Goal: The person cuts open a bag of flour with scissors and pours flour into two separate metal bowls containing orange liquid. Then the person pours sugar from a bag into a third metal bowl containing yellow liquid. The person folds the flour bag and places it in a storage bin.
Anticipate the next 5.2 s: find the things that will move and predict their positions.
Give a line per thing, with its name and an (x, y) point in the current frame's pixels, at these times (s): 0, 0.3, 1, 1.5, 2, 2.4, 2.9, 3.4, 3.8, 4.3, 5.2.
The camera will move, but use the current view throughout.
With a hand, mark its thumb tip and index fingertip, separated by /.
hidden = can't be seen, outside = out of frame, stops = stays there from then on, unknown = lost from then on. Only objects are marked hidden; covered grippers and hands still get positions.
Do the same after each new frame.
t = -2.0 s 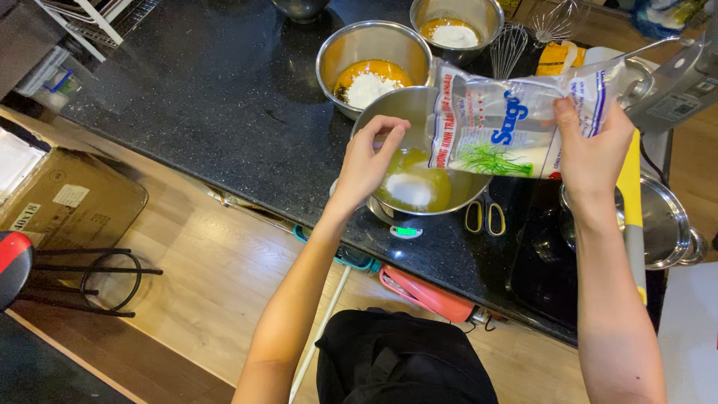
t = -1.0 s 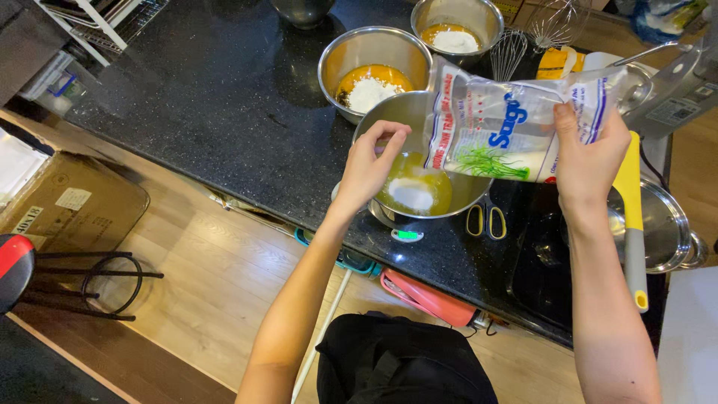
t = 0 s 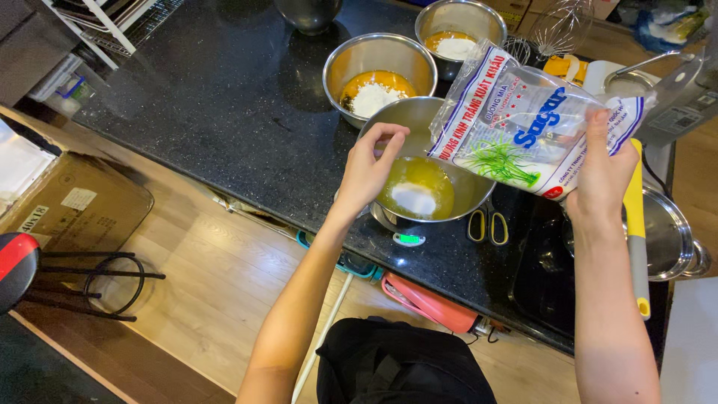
right hand: (601, 114)/(584, 113) (599, 110)/(602, 120) (577, 102)/(574, 107) (573, 108)/(572, 109) (587, 110)/(580, 112) (585, 106)/(577, 113) (561, 111)/(563, 118) (574, 106)/(573, 114) (601, 110)/(588, 111) (593, 103)/(585, 110) (596, 113)/(581, 115)

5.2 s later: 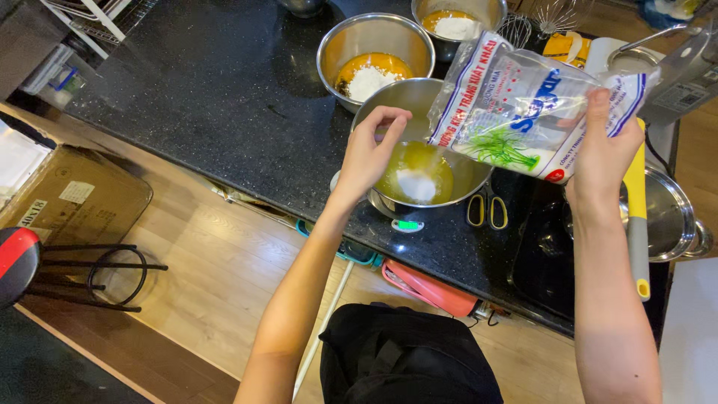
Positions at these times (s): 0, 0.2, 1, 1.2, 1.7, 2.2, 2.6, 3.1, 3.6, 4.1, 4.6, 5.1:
plastic sugar bag: (533, 112) (538, 105) (520, 115) (519, 112) (524, 112) (536, 103) (517, 114) (517, 116) (537, 101) (553, 91) (561, 109) (353, 240)
left hand: (402, 119)/(407, 115) (402, 119)/(407, 115) (403, 123)/(407, 119) (403, 124)/(408, 120) (403, 122)/(407, 118) (402, 121)/(407, 117) (403, 122)/(408, 117) (403, 122)/(408, 117) (404, 120)/(408, 116) (406, 111)/(411, 107) outside/(554, 16) (298, 258)/(278, 261)
right hand: (602, 91)/(586, 94) (614, 94)/(600, 93) (567, 92)/(569, 102) (563, 90)/(569, 96) (580, 90)/(577, 97) (605, 85)/(595, 92) (569, 88)/(567, 99) (566, 90)/(567, 99) (611, 90)/(597, 86) (644, 89)/(619, 84) (573, 148)/(541, 131) (391, 275)/(358, 268)

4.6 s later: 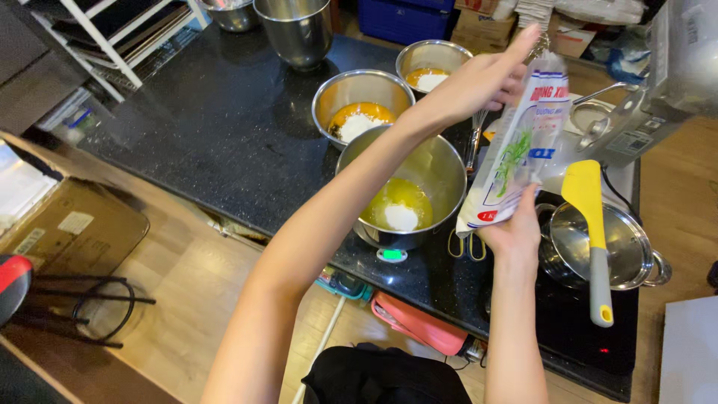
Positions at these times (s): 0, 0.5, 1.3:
plastic sugar bag: (518, 148) (335, 250) hidden
left hand: (530, 27)/(506, 74) (285, 250)/(267, 256) (336, 269)/(334, 262)
right hand: (534, 183)/(508, 168) (370, 288)/(341, 284) (384, 320)/(379, 320)

